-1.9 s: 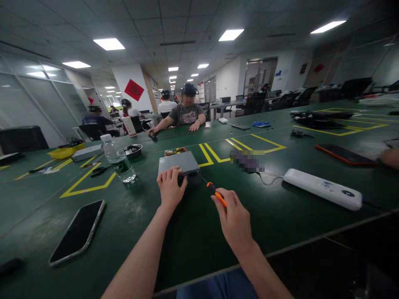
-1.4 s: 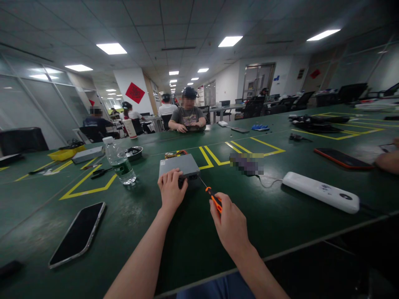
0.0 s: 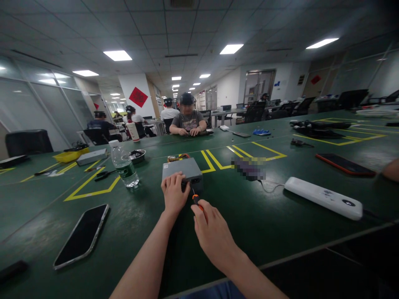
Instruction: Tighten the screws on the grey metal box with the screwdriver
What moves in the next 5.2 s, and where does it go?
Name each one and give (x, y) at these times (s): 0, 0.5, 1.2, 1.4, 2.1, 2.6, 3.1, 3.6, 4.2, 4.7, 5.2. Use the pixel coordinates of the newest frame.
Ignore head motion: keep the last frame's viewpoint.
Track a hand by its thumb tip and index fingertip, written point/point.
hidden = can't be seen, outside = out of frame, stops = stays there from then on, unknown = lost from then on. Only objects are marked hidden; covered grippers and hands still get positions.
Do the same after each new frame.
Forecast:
right hand: (200, 215)/(193, 206) (201, 211)/(199, 200) (199, 208)/(190, 202) (196, 218)/(190, 208) (203, 225)/(200, 215) (201, 225)/(200, 217) (202, 224)/(199, 212) (202, 225)/(198, 212) (201, 225)/(200, 213) (200, 227)/(196, 214) (200, 227)/(193, 216)

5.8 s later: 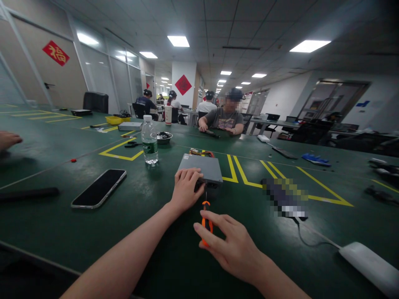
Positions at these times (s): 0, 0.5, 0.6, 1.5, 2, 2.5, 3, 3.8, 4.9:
orange and black screwdriver: (206, 213) (205, 212) (206, 213) (206, 212) (205, 213) (210, 211) (212, 211) (233, 211) (219, 214)
right hand: (206, 240)/(200, 227) (203, 242)/(198, 228) (203, 243)/(201, 230) (202, 244)/(201, 227) (201, 248)/(199, 228) (207, 240)/(208, 225) (207, 243)/(210, 222) (233, 222)/(229, 220) (217, 228)/(216, 215)

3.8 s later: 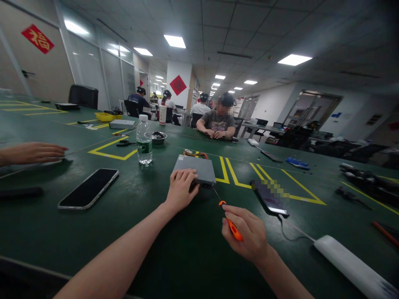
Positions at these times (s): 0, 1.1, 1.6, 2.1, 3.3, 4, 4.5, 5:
orange and black screwdriver: (226, 210) (214, 213) (217, 216) (212, 213) (218, 212) stops
right hand: (226, 220)/(223, 219) (212, 226)/(210, 214) (215, 234)/(215, 217) (211, 231)/(211, 215) (216, 225)/(221, 215) (217, 226)/(219, 215) (217, 225)/(222, 215) (219, 227)/(223, 218)

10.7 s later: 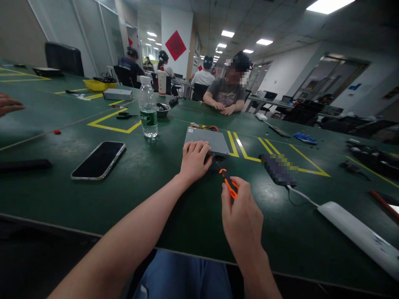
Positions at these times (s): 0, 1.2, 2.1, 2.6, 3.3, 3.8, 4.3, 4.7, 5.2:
orange and black screwdriver: (226, 178) (236, 183) (241, 185) (242, 179) (236, 182) (241, 179) (240, 181) (243, 179) (240, 181)
right hand: (227, 186)/(229, 180) (236, 195)/(237, 187) (243, 194)/(239, 189) (247, 192)/(243, 182) (238, 193)/(239, 187) (240, 190)/(247, 184) (241, 191)/(244, 185) (251, 192)/(249, 186) (247, 192)/(245, 190)

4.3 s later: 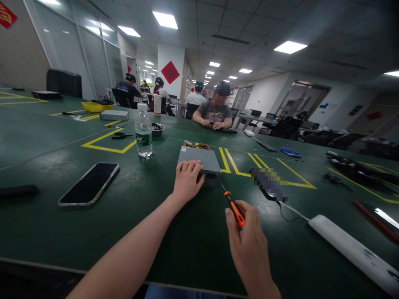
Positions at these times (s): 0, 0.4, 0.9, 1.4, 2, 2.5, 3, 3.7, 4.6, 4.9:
orange and black screwdriver: (230, 200) (233, 198) (230, 200) (218, 198) (217, 198) (216, 200) (218, 200) (217, 196) (215, 202) (215, 200)
right hand: (231, 211)/(234, 204) (240, 211)/(239, 205) (237, 211)/(236, 208) (223, 212)/(224, 206) (220, 212)/(220, 201) (217, 216)/(216, 205) (221, 216)/(219, 205) (218, 210)/(210, 198) (213, 234)/(207, 213) (216, 229)/(211, 212)

